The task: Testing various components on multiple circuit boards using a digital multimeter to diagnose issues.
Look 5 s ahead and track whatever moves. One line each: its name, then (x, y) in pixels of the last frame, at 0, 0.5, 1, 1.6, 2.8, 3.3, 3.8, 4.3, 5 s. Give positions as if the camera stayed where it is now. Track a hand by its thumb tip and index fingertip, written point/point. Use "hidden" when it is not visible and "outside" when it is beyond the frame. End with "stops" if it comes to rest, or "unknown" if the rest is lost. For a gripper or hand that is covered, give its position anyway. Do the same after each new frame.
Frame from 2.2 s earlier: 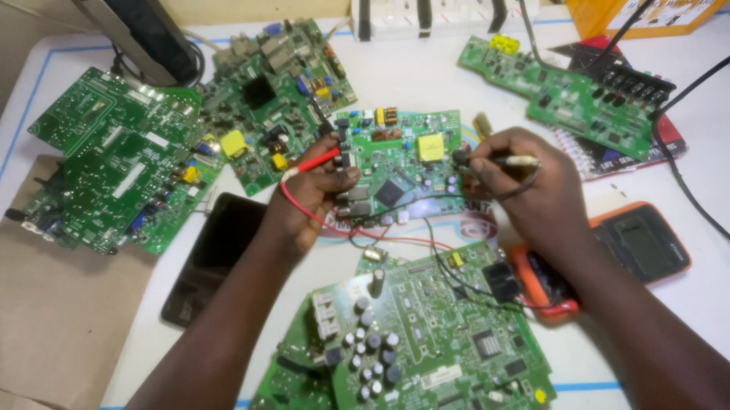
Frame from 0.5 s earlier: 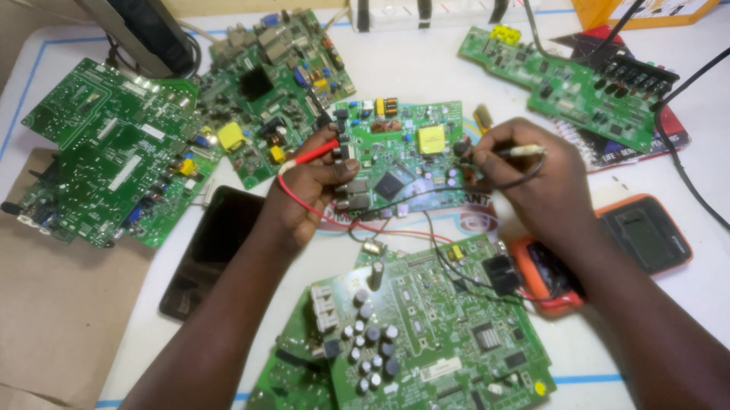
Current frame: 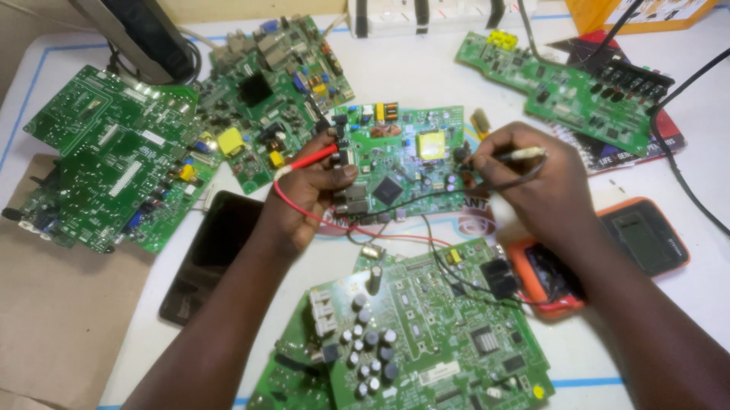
black multimeter probe: (498, 158) (497, 160) (496, 159) (494, 164) (495, 174) (491, 177) (479, 185) stops
right hand: (470, 161)/(478, 158) (468, 171)/(477, 166) (464, 169)/(473, 163) (466, 170)/(477, 166) (466, 178)/(476, 181) (465, 184)/(475, 182) (450, 192)/(462, 185) stops

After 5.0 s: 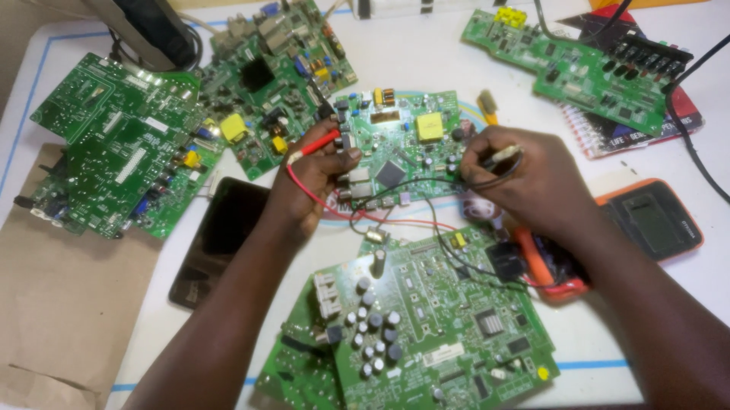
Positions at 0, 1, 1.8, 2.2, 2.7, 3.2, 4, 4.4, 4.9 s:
red multimeter probe: (321, 141) (318, 141) (320, 140) (319, 142) (323, 144) (352, 173) (389, 189) (383, 187) (385, 182)
black multimeter probe: (486, 163) (489, 159) (456, 181) (457, 181) (464, 180) (463, 157) (462, 167) stops
left hand: (353, 156)/(345, 125) (355, 154)/(346, 122) (357, 153)/(332, 117) (357, 154)/(332, 119) (358, 154)/(336, 127) (374, 158)/(382, 142) (420, 200)/(412, 202) (411, 202)/(405, 199) (413, 198)/(409, 194)
right hand: (457, 172)/(468, 162) (460, 173)/(471, 165) (443, 188)/(434, 177) (447, 189)/(441, 179) (448, 187)/(444, 181) (459, 169)/(448, 159) (453, 173)/(451, 176) (451, 173)/(451, 179) (454, 168)/(452, 175)

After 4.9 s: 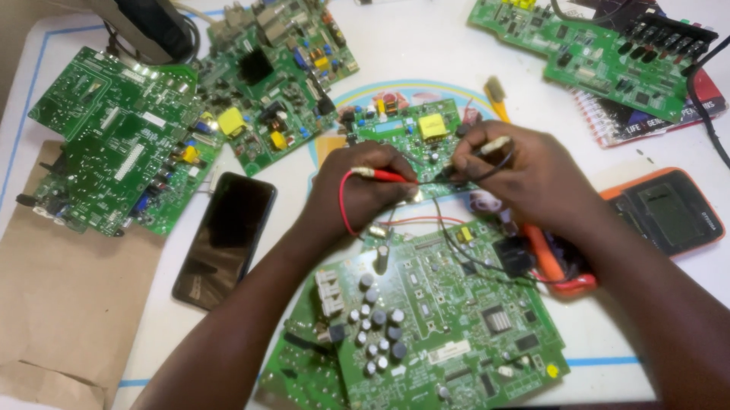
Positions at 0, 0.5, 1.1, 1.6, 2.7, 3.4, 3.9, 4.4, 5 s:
red multimeter probe: (389, 175) (390, 177) (388, 178) (386, 179) (385, 175) (350, 158) (382, 164) (365, 158) (365, 156)
black multimeter probe: (470, 157) (463, 166) (467, 160) (466, 162) (470, 159) (466, 161) (465, 165) (456, 164) (451, 170)
left hand: (418, 192)/(414, 187) (421, 192)/(413, 190) (420, 192)/(411, 190) (420, 192)/(412, 192) (421, 194)/(416, 186) (381, 168)/(371, 142) (392, 181)/(391, 162) (395, 183)/(394, 165) (391, 176)/(391, 162)
right hand: (461, 160)/(459, 167) (450, 177)/(450, 176) (457, 159)/(453, 172) (452, 165)/(451, 175) (446, 167)/(453, 167) (439, 173)/(451, 170) (438, 177)/(448, 167) (441, 177)/(440, 164) (438, 180)/(437, 169)

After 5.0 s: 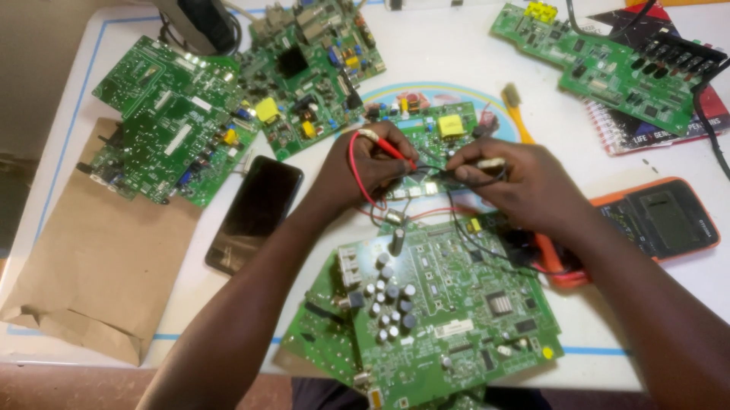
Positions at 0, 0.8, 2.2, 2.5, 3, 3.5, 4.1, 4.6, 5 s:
left hand: (412, 168)/(413, 155) (413, 167)/(414, 155) (418, 163)/(416, 153) (417, 152)/(414, 147) (417, 154)/(414, 148) (417, 156)/(414, 150) stops
right hand: (455, 174)/(455, 164) (452, 171)/(455, 161) (468, 163)/(469, 156) (454, 168)/(456, 158) (456, 164)/(457, 156) (454, 167)/(457, 157) (459, 160)/(463, 154) stops

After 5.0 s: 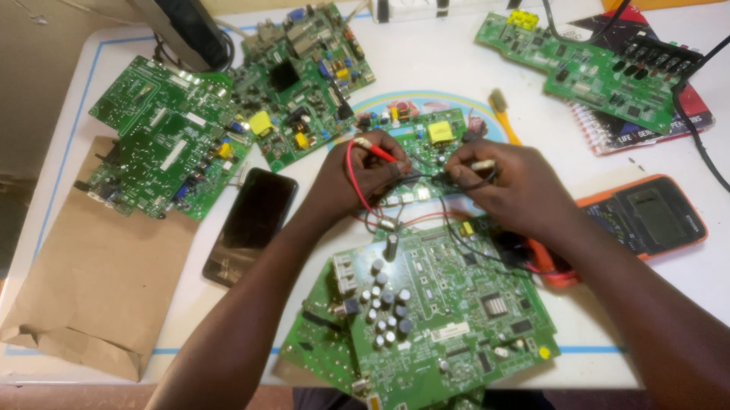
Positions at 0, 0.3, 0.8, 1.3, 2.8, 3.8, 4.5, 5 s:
small green circuit board with yellow transformer: (415, 154) (415, 154) (415, 154) (415, 154) (418, 151) (423, 129) (422, 157) (428, 133)
red multimeter probe: (382, 154) (383, 153) (383, 152) (383, 152) (363, 154) (323, 134) (371, 172) (379, 159)
black multimeter probe: (463, 169) (463, 166) (468, 166) (473, 168) (494, 147) (516, 104) (499, 131) (495, 132)
left hand: (406, 166)/(405, 159) (407, 168)/(406, 161) (407, 168)/(406, 161) (409, 167)/(406, 161) (375, 157)/(377, 142) (359, 142)/(356, 122) (411, 208)/(411, 151) (415, 177)/(402, 146)
right hand: (449, 166)/(452, 162) (451, 166)/(453, 162) (450, 167)/(454, 162) (454, 169)/(462, 167) (475, 156)/(469, 141) (492, 140)/(500, 104) (484, 134)/(476, 139) (520, 107)/(489, 130)

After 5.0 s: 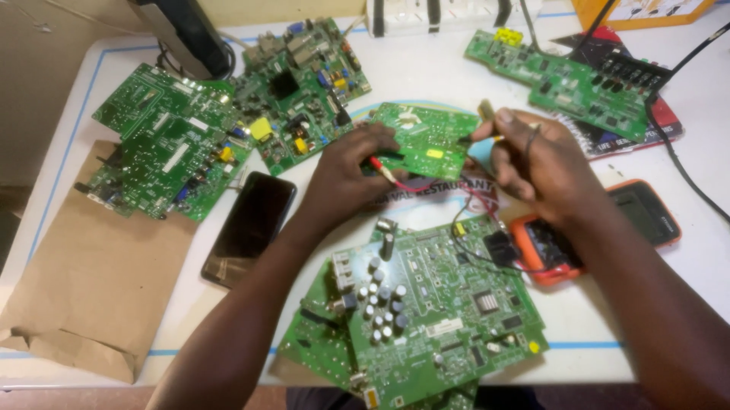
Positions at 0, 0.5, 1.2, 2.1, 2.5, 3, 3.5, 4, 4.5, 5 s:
small green circuit board with yellow transformer: (422, 140) (414, 118) (413, 137) (416, 131) stops
black multimeter probe: (485, 139) (503, 181) (487, 150) (459, 169) (448, 171) (442, 176) (439, 175) (449, 167) (438, 184) (439, 181)
left hand: (410, 181)/(398, 152) (383, 162)/(394, 131) (388, 146)/(391, 130) (395, 163)/(388, 155) (393, 166)/(401, 160) (395, 171)/(397, 168) (383, 168)/(394, 164) (389, 170)/(394, 163) (398, 184)/(397, 181) (398, 181)/(395, 180)
right hand: (507, 116)/(480, 137) (548, 146)/(505, 180) (504, 113)/(485, 149) (447, 174)/(442, 167) (442, 179)/(432, 167) (438, 187)/(421, 169) (442, 187)/(419, 168) (448, 174)/(433, 152) (427, 194)/(416, 178) (433, 190)/(420, 174)

